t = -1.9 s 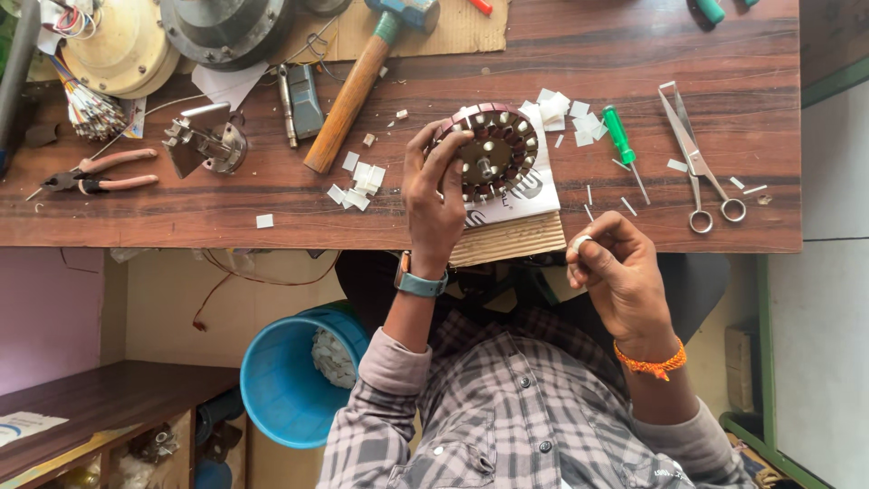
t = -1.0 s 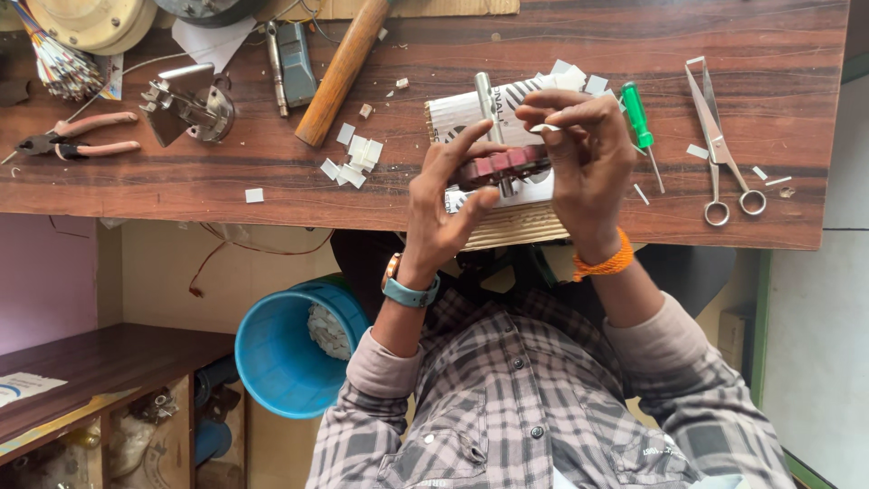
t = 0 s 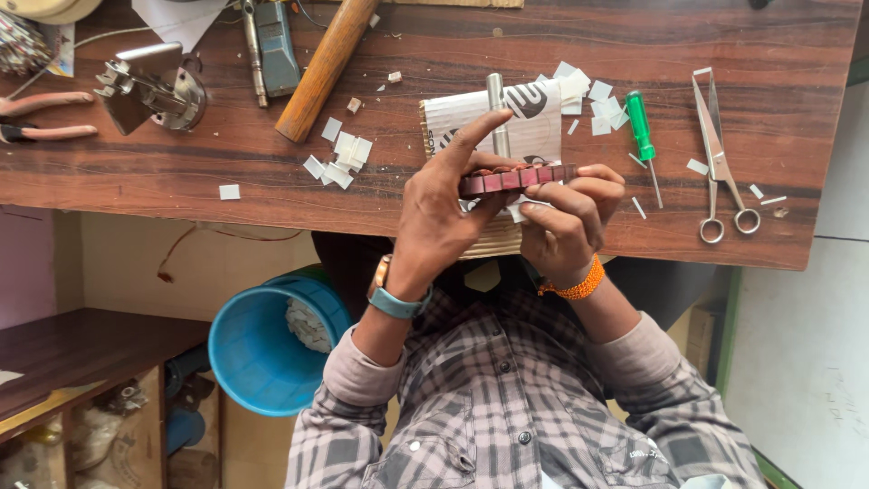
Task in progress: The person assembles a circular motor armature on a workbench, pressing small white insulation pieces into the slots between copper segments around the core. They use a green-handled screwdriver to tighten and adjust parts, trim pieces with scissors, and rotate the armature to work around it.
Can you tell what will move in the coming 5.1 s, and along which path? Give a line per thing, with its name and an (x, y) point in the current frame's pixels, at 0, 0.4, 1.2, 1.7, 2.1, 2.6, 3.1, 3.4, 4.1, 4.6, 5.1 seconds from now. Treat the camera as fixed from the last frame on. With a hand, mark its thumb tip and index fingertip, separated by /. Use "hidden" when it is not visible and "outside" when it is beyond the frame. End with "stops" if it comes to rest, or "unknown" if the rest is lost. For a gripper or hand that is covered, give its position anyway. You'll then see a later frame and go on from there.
circular motor armature with shaft: (513, 179) (509, 154) (502, 152) (507, 158) (507, 162) (513, 165) (504, 169) (511, 165) (507, 161) (508, 154) (501, 151)
small white insulation piece: (517, 212) (526, 194) (532, 163) (531, 168) (529, 172) (520, 180) (523, 178) (522, 175) hidden hidden hidden
left hand: (514, 191)/(505, 113) (509, 171)/(518, 121) (507, 169)/(503, 136) (515, 174)/(514, 142) (518, 179)/(519, 144) (514, 181)/(520, 146) (520, 191)/(513, 133) (510, 189)/(517, 144) (519, 180)/(512, 144) (519, 170)/(514, 145) (510, 165)/(498, 153)
right hand: (515, 199)/(529, 203) (529, 179)/(538, 184) (538, 160)/(550, 159) (546, 168)/(538, 159) (552, 169)/(537, 160) (533, 178)/(530, 169) (533, 177)/(536, 168) (534, 174)/(539, 165) (559, 179)/(526, 173) (537, 173)/(517, 167) (529, 181)/(510, 165)

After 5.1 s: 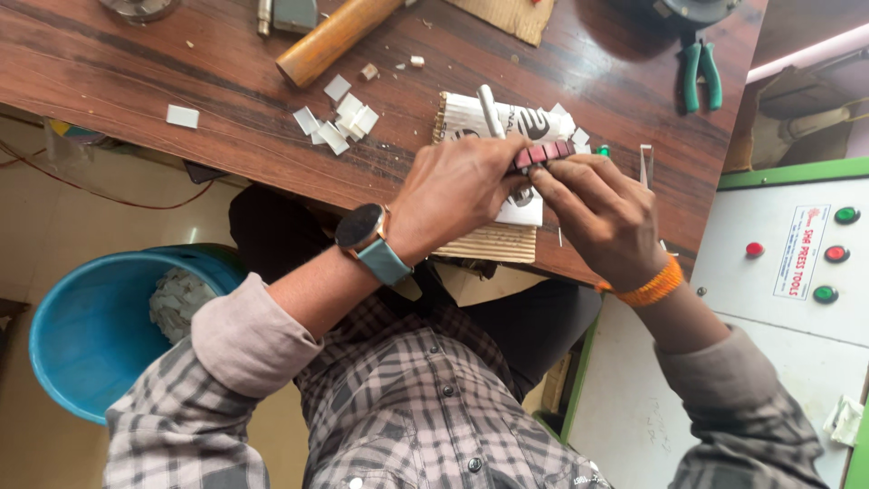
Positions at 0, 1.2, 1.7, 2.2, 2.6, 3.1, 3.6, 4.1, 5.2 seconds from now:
circular motor armature with shaft: (523, 158) (530, 174) (518, 211) (520, 212) (523, 218) (521, 230) (521, 221) (524, 190) (527, 224)
green-handled screwdriver: (603, 152) (603, 152) (603, 152) (603, 152) (603, 152) (603, 152) (603, 152) (610, 166) (694, 273)
left hand: (531, 172)/(517, 159) (515, 193)/(530, 150) (520, 233)/(524, 171) (527, 229)/(517, 191) (527, 234)/(519, 198) (522, 249)/(520, 218) (519, 244)/(515, 212) (524, 218)/(520, 177) (523, 252)/(530, 221)
right hand: (545, 190)/(539, 170) (551, 201)/(572, 148) (525, 233)/(536, 187) (528, 226)/(537, 193) (529, 237)/(542, 197) (521, 246)/(537, 220) (524, 233)/(540, 210) (598, 168)/(616, 148) (682, 274)/(702, 253)

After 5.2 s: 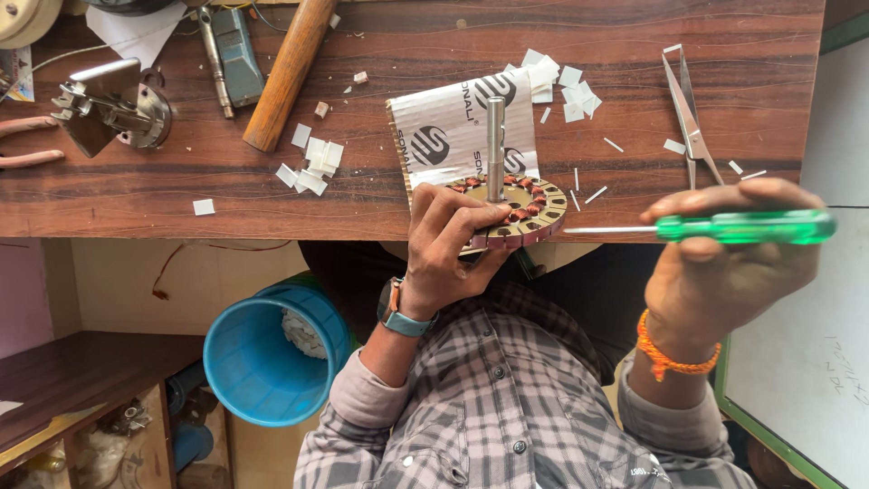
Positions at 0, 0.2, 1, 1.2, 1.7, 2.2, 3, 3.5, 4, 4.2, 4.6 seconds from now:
circular motor armature with shaft: (505, 211) (504, 210) (506, 211) (496, 206) (487, 180) (496, 186) (501, 176) (502, 202) (505, 208) (505, 207) (495, 208)
green-handled screwdriver: (706, 228) (642, 236) (581, 224) (588, 207) (636, 213) (623, 202) (584, 208) (682, 233) (603, 231) (595, 218) (640, 170)
left hand: (515, 239)/(501, 210) (513, 240)/(501, 210) (510, 238)/(527, 193) (502, 229)/(519, 181) (505, 210)/(498, 156) (508, 209)/(508, 163) (516, 192)/(509, 155) (509, 226)/(512, 192) (518, 237)/(518, 190) (517, 240)/(524, 198) (489, 227)/(472, 180)
right hand: (689, 233)/(733, 190) (628, 238)/(679, 205) (544, 226)/(566, 192) (554, 204)/(577, 173) (609, 211)/(629, 188) (589, 209)/(617, 178) (544, 205)/(563, 184) (665, 240)/(678, 208) (569, 228)/(585, 200) (561, 219)/(574, 191) (626, 168)/(636, 139)

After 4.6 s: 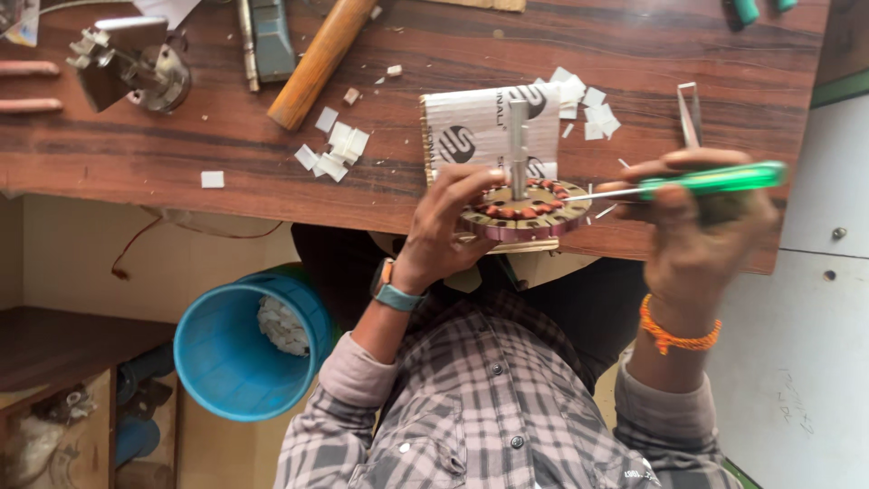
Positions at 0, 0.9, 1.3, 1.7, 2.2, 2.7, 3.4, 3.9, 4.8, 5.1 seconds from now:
circular motor armature with shaft: (521, 211) (516, 187) (516, 190) (511, 181) (509, 176) (509, 185) (502, 186) (498, 195) (510, 221) (508, 211)
green-handled screwdriver: (679, 185) (637, 193) (614, 192) (602, 212) (650, 202) (629, 183) (566, 252) (682, 134) (701, 118) (701, 118)
left hand: (511, 229)/(505, 181) (522, 206)/(520, 170) (523, 207)/(523, 170) (516, 201)/(517, 153) (512, 198)/(507, 157) (514, 212)/(522, 160) (506, 204)/(514, 165) (498, 208)/(512, 179) (504, 227)/(532, 199) (504, 219)/(524, 191)
right hand: (664, 182)/(670, 158) (599, 197)/(619, 172) (567, 190)/(586, 165) (558, 211)/(574, 189) (630, 204)/(634, 180) (592, 184)/(603, 153) (530, 229)/(546, 215) (695, 116)/(705, 108) (525, 235)/(509, 191) (517, 228)/(510, 176)

